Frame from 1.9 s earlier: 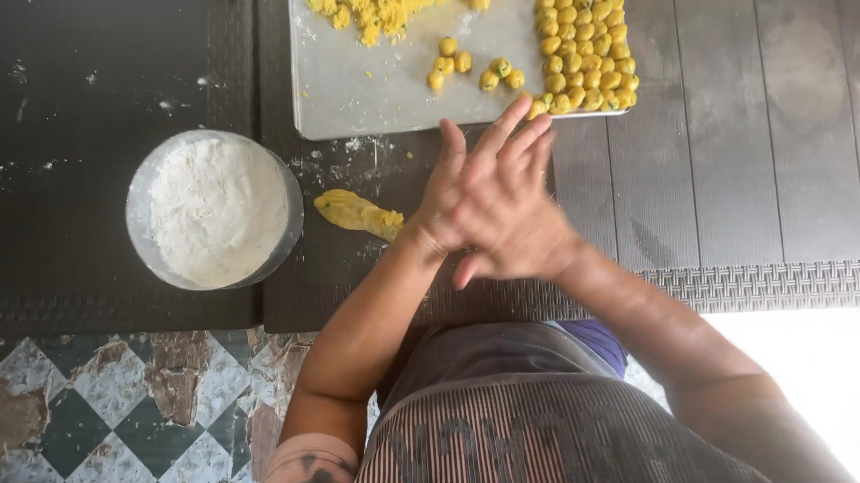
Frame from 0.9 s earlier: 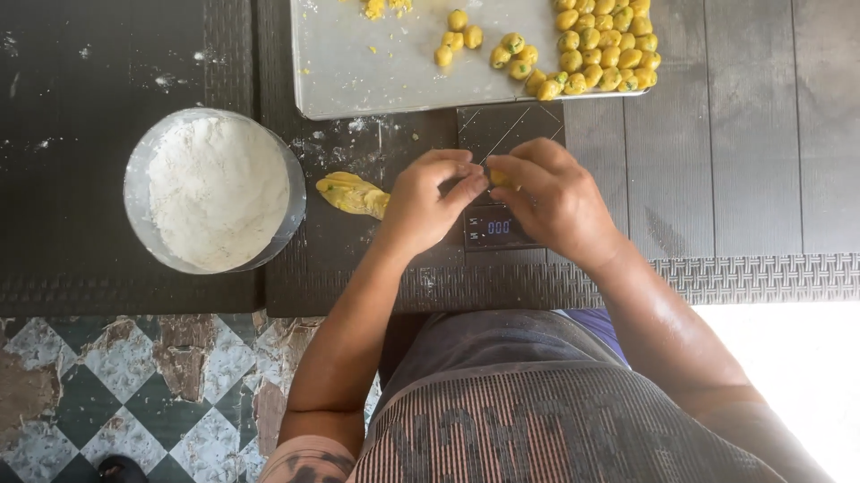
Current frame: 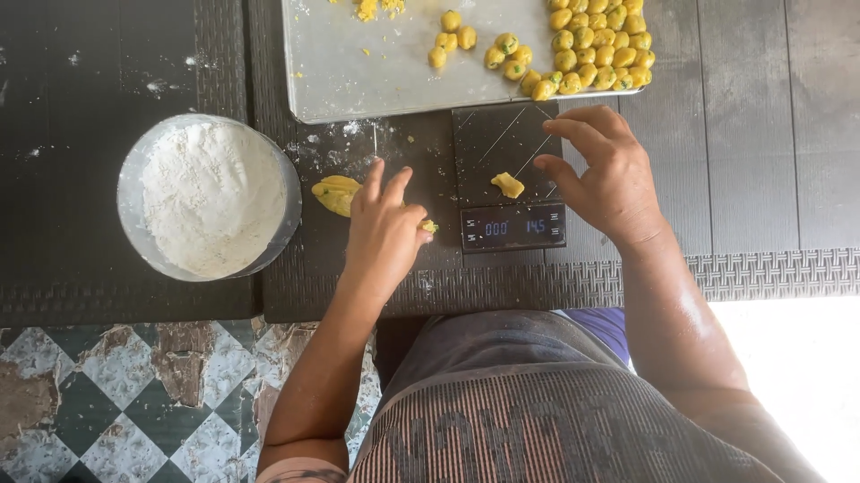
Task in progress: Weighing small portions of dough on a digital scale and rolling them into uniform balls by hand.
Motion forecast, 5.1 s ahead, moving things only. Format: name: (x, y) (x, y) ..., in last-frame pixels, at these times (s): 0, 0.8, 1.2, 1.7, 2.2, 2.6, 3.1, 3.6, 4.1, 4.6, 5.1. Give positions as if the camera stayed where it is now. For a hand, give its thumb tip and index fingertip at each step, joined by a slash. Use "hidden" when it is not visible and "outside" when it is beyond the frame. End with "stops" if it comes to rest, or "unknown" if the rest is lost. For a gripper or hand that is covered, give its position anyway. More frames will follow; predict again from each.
yellow dough portion: (507, 185) (512, 163) (515, 153) (509, 158) (509, 158) (484, 182) (513, 160) (515, 159) (496, 172) (496, 148) (496, 116)
left hand: (424, 235)/(419, 219) (493, 202)/(482, 195) (420, 215)/(412, 191) (426, 234)/(418, 218) (421, 227)/(422, 209) (478, 189)/(470, 188) (421, 216)/(418, 204) (415, 233)/(409, 214) (429, 170)/(424, 124) (449, 193)/(527, 128) (412, 167)/(475, 70)
right hand: (542, 157)/(547, 123) (483, 197)/(485, 191) (512, 180)/(519, 149) (540, 160)/(544, 137) (521, 172)/(527, 138) (484, 195)/(485, 174) (511, 189)/(511, 147) (538, 166)/(543, 131) (495, 183)/(491, 165) (469, 323)/(437, 243) (514, 166)/(575, 46)

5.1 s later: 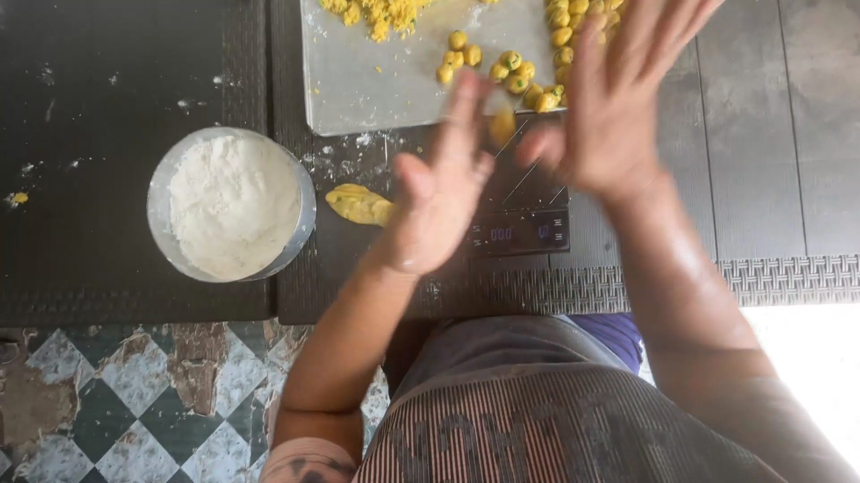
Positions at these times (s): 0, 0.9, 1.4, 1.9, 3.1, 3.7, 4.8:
yellow dough portion: (501, 126) (471, 57) stops
yellow dough portion: hidden (436, 216) (524, 163) (523, 160) (520, 170) hidden (519, 85)
yellow dough portion: hidden hidden hidden hidden (479, 158) (467, 72) (467, 72)
left hand: (422, 169)/(480, 83) (432, 224)/(417, 218) (428, 230)/(423, 215) (418, 234)/(410, 223) (424, 233)/(420, 206) (420, 165)/(507, 142) (383, 180)/(380, 128)
right hand: (518, 173)/(572, 61) (433, 223)/(429, 213) (538, 184)/(515, 160) (427, 247)/(416, 218) (498, 174)/(493, 147) (432, 295)/(419, 207) (510, 142)/(534, 65)

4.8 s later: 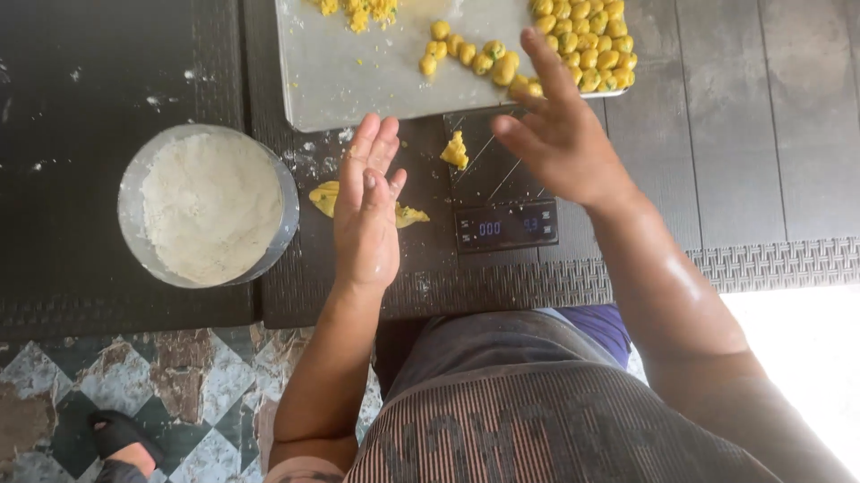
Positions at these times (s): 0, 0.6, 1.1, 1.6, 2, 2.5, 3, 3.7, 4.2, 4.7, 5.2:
yellow dough log: (344, 203) (344, 203) (344, 203) (363, 200) (355, 200) (351, 198) (338, 194) (360, 195) (365, 189) (360, 192) (360, 195)
yellow dough portion: (505, 68) outside outside outside outside outside hidden hidden hidden hidden hidden
yellow dough portion: hidden hidden hidden hidden (404, 202) (513, 128) (502, 136) stops
small dough scrap: hidden hidden hidden hidden hidden hidden hidden (534, 99) (524, 118) (514, 133) (510, 155)
left hand: (368, 169)/(364, 115) (356, 168)/(412, 117) (381, 170)/(473, 107) (413, 239)/(402, 179) (402, 217)/(383, 208) (406, 215)/(389, 207) (402, 212)/(396, 216) (410, 209)/(397, 188) (418, 213)/(398, 188) (414, 215)/(395, 187) (485, 211)/(468, 177)
right hand: (498, 127)/(520, 47) (398, 278)/(369, 214) (444, 288)/(419, 203) (500, 118)/(557, 35) (391, 219)/(389, 196) (513, 151)/(502, 125) (392, 216)/(405, 221) (538, 106)/(532, 94) (529, 121)/(526, 110) (514, 138)/(515, 125) (512, 159)/(516, 140)

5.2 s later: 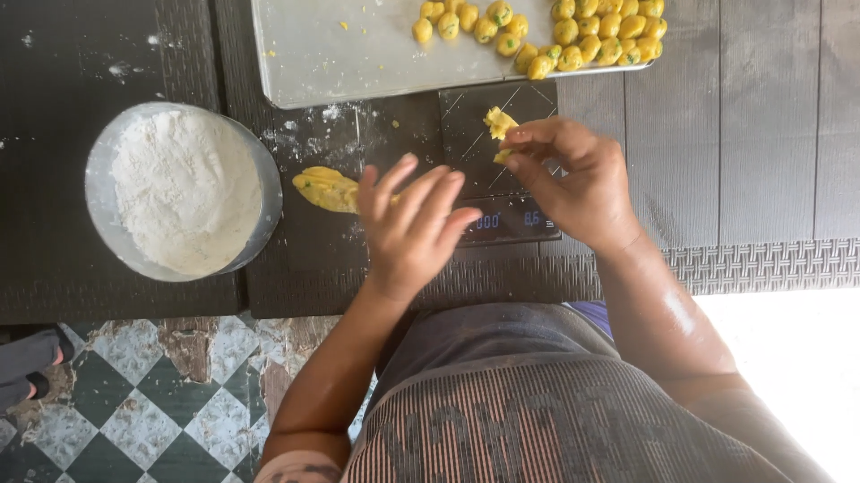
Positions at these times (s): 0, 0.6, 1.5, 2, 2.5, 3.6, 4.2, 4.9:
yellow dough portion: (500, 123) (512, 131) (505, 127) (505, 127) (502, 130) (530, 173) (531, 145) (512, 155)
small dough scrap: (504, 157) (609, 128) (577, 137) (564, 139) hidden hidden hidden hidden
left hand: (476, 215)/(457, 179) (506, 129)/(506, 122) (390, 221)/(381, 200) (406, 228)/(393, 220) (495, 191)/(476, 149) (524, 165)/(519, 163) (472, 179)/(462, 152) (396, 220)/(383, 202)
right hand: (506, 161)/(511, 141) (603, 129)/(627, 119) (576, 131)/(585, 124) (559, 142)/(566, 132) (501, 179)/(496, 149) (513, 183)/(514, 145) (510, 158)/(516, 122) (605, 99)/(568, 124)

